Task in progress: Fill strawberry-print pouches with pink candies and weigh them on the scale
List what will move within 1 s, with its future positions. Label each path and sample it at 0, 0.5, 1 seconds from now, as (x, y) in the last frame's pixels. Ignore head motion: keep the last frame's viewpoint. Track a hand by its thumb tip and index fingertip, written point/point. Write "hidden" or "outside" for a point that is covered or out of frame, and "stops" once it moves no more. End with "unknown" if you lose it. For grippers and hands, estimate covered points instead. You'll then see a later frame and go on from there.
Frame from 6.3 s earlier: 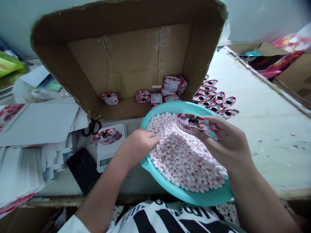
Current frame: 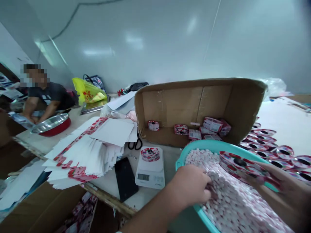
left hand: (215, 196)/(208, 189) (218, 188)/(215, 184) (230, 189)/(223, 185)

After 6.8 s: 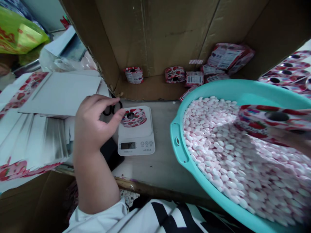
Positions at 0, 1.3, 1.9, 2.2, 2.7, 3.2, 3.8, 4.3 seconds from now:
strawberry-print pouch: (133, 117) (220, 126) outside outside outside stops
strawberry-print pouch: hidden (265, 123) (265, 123) (265, 123) (262, 120) (173, 109) (133, 124) (133, 124)
left hand: (123, 112)/(121, 101) (225, 149)/(207, 107) (261, 163)/(253, 143) (262, 166)/(253, 142) (257, 160)/(251, 130) (185, 126)/(165, 107) (102, 96)/(98, 83) (95, 90)/(111, 90)

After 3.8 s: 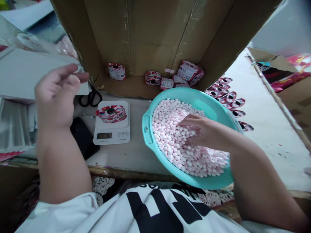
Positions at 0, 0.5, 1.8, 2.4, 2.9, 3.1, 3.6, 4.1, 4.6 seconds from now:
left hand: (83, 82)/(80, 70) (76, 76)/(92, 80) (115, 121)/(119, 107) (115, 119)/(118, 105) (105, 101)/(106, 92) (78, 79)/(88, 84) (82, 84)/(86, 88) (83, 85)/(87, 89) (86, 86)/(88, 85)
right hand: (186, 140)/(177, 128) (192, 125)/(194, 122) (188, 118)/(191, 118) (184, 126)/(180, 123) (186, 120)/(187, 122) (173, 106)/(171, 110) (112, 109)/(107, 112) (132, 103)/(127, 109) (176, 127)/(170, 127)

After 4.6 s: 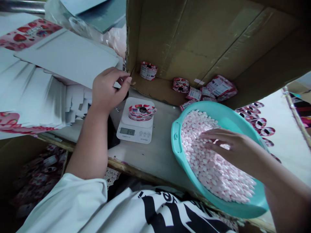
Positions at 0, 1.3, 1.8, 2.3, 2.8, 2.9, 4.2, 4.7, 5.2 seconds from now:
left hand: (130, 80)/(130, 79) (132, 81)/(130, 77) (131, 82)/(129, 78) (130, 81)/(129, 77) (128, 80)/(124, 60) (127, 80)/(122, 59) (127, 77)/(123, 58) (127, 79)/(126, 64) (129, 80)/(130, 67)
right hand: (206, 142)/(197, 139) (152, 107)/(148, 109) (151, 106)/(138, 104) (170, 107)/(153, 111) (170, 107)/(153, 112) (169, 107)/(152, 112) (190, 104)/(178, 102) (200, 130)/(195, 133) (205, 126)/(203, 126)

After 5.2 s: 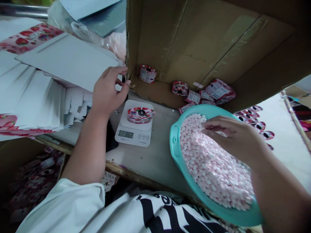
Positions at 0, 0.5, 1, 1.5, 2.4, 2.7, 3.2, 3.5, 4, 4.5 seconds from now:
left hand: (129, 83)/(129, 71) (129, 81)/(127, 71) (126, 81)/(125, 69) (126, 82)/(124, 66) (124, 83)/(124, 66) (126, 84)/(126, 68) (125, 86)/(128, 74) (128, 87)/(132, 76) stops
right hand: (204, 129)/(202, 130) (149, 115)/(142, 111) (150, 119)/(141, 104) (143, 122)/(136, 108) (187, 120)/(182, 121) (186, 135)/(183, 137) (187, 137)/(184, 138) (188, 139)/(183, 139) (178, 109)/(173, 113) (143, 108)/(141, 110)

